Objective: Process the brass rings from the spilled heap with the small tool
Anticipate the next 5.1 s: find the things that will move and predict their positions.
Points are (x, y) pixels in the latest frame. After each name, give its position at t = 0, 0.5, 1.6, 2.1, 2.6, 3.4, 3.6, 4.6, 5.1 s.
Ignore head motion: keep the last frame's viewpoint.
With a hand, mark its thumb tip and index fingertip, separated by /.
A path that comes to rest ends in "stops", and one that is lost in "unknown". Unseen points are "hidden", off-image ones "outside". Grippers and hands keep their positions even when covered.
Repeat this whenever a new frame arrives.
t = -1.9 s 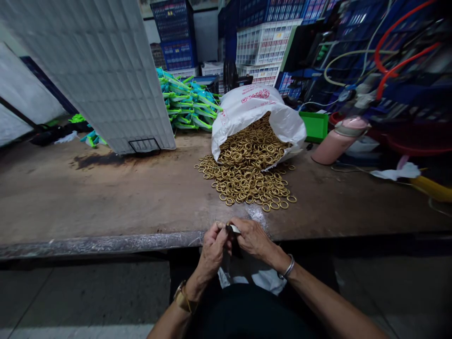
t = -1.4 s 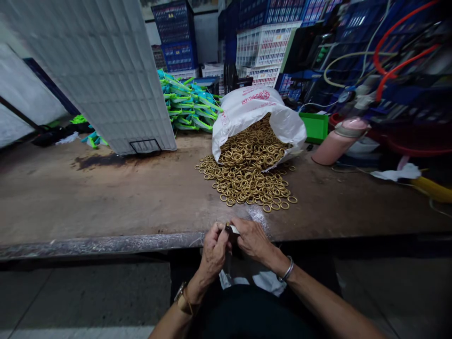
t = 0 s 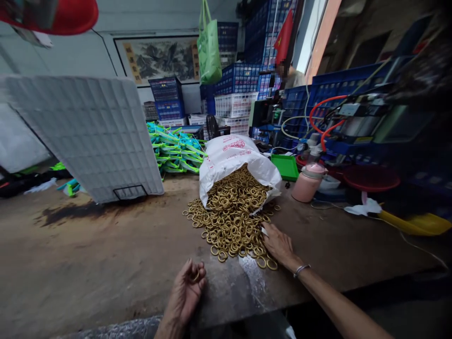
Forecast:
small white-handled knife: (264, 231) (282, 213) (252, 227) (269, 232) (284, 253) (243, 290) (244, 285) (244, 289) (243, 289)
heap of brass rings: (232, 232) (232, 232) (231, 240) (229, 245) stops
brass ring: hidden hidden hidden (277, 276) (277, 276) (232, 296) (232, 294) (231, 300) (231, 300)
right hand: (267, 233)/(262, 226) (288, 218)/(277, 209) (258, 230)/(246, 220) (275, 237)/(262, 224) (286, 259)/(286, 257) (235, 290)/(232, 293) (234, 285)/(235, 293) (232, 290)/(235, 298) (234, 289)/(234, 301)

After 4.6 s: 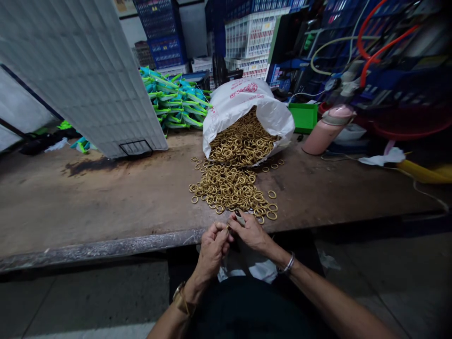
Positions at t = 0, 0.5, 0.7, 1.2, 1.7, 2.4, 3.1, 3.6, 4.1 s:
small white-handled knife: (239, 219) (239, 220) (233, 231) (231, 230) (233, 224) (273, 189) (236, 222) (233, 218) (230, 227)
brass ring: (228, 227) (228, 227) (227, 226) (226, 226) (231, 238) hidden hidden hidden hidden
brass ring: hidden hidden hidden hidden hidden (271, 214) (226, 225) stops
left hand: (226, 228)/(228, 233) (227, 230)/(228, 236) (226, 229)/(226, 235) (227, 230)/(227, 237) (233, 240)/(233, 248) (224, 227)/(225, 234) (227, 224)/(227, 229) (222, 223)/(225, 235) (222, 223)/(223, 230)
right hand: (229, 220)/(231, 225) (230, 220)/(231, 227) (236, 231)/(229, 233) (240, 232)/(231, 230) (244, 231)/(236, 228) (274, 192)/(276, 192) (227, 220)/(228, 225) (225, 219)/(229, 226) (233, 227)/(228, 229)

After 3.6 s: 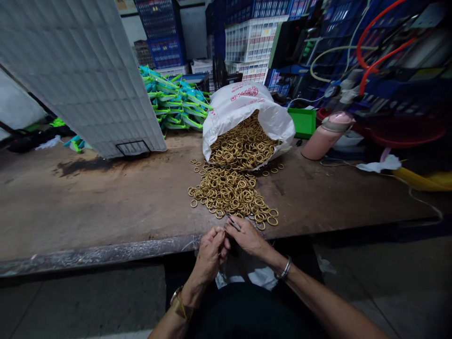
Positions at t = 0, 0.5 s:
small white-handled knife: (234, 224) (230, 233)
right hand: (225, 225)/(230, 233) (233, 233)/(228, 236)

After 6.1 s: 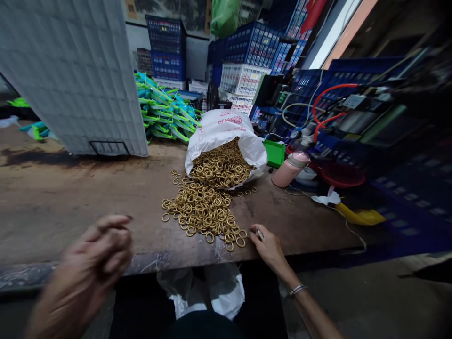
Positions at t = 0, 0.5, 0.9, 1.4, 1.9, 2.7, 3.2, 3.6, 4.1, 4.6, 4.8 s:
small white-handled knife: (259, 234) (246, 228) (247, 230) (224, 254) (206, 261) (198, 272) (198, 273) (214, 246) (211, 238) (203, 262) (208, 256)
handful of brass rings: hidden (172, 291) (168, 291) (192, 293) hidden hidden hidden (178, 302) (178, 292) hidden hidden
brass ring: hidden (229, 245) (229, 245) (211, 254) (194, 263) (192, 266) (192, 265) (190, 272) hidden hidden hidden
left hand: (135, 237)/(135, 231) (185, 265)/(184, 269) (183, 260)/(181, 266) (202, 261)/(203, 257) (195, 266)/(194, 275) (189, 267)/(188, 278) (190, 271)/(187, 285) (186, 271)/(189, 286) (184, 265)/(187, 271) (193, 256)/(194, 263) (192, 258)/(191, 270)
right hand: (252, 231)/(249, 226) (245, 231)/(246, 232) (249, 231)/(248, 232) (216, 250)/(215, 253) (196, 259)/(197, 267) (201, 272)/(192, 274) (203, 273)/(194, 273) (219, 248)/(213, 244) (215, 238)/(213, 238) (202, 257)/(198, 257) (198, 253)/(197, 257)

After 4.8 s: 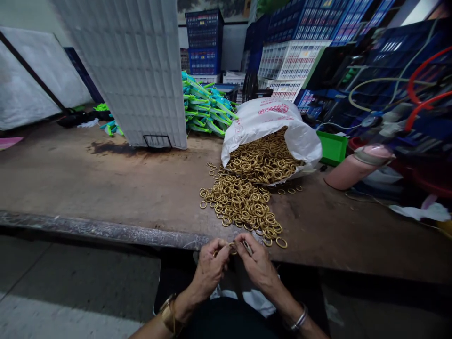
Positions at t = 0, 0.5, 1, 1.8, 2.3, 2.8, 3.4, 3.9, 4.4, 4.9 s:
small white-handled knife: (247, 248) (244, 247) (245, 250) (236, 260) (294, 244) (288, 245) (249, 246) (244, 251) (237, 259) (235, 259)
brass ring: (232, 249) (232, 249) (232, 250) (231, 251) (230, 262) hidden hidden hidden hidden hidden
brass ring: hidden hidden hidden hidden (281, 241) (281, 243) (235, 259) (231, 253) stops
left hand: (232, 245)/(230, 256) (231, 250)/(231, 259) (230, 251)/(229, 259) (231, 258)/(228, 269) (232, 252)/(236, 270) (230, 253)/(231, 263) (234, 259)/(238, 261) (232, 254)/(231, 263) (232, 253)/(228, 261) (231, 255)/(227, 264)
right hand: (237, 242)/(235, 246) (234, 243)/(236, 255) (238, 248)/(233, 251) (239, 260)/(232, 258) (288, 243)/(289, 239) (285, 243)/(284, 243) (236, 248)/(235, 253) (232, 248)/(231, 258) (241, 259)/(232, 257) (241, 261)/(233, 259)

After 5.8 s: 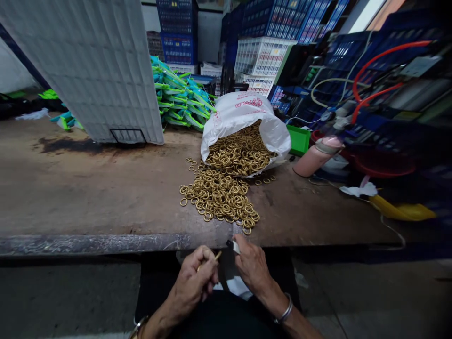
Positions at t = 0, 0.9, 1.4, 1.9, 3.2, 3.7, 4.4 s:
small white-handled knife: (234, 247) (237, 232) (231, 231) (228, 239) (224, 238) (217, 248) (234, 222)
handful of brass rings: hidden (202, 273) hidden hidden (197, 253) (197, 253) (197, 277)
brass ring: hidden hidden (218, 244) (214, 245) (211, 244) (210, 242) (205, 251)
left hand: (214, 259)/(214, 272) (214, 253)/(213, 256) (212, 250)/(219, 243) (210, 248)/(214, 249) (211, 245)/(210, 253) (213, 246)/(209, 252) (208, 246)/(212, 262)
right hand: (243, 249)/(234, 244) (245, 235)/(238, 232) (221, 238)/(223, 242) (216, 241)/(218, 244) (213, 238)/(210, 244) (221, 252)/(213, 253) (238, 226)/(230, 219)

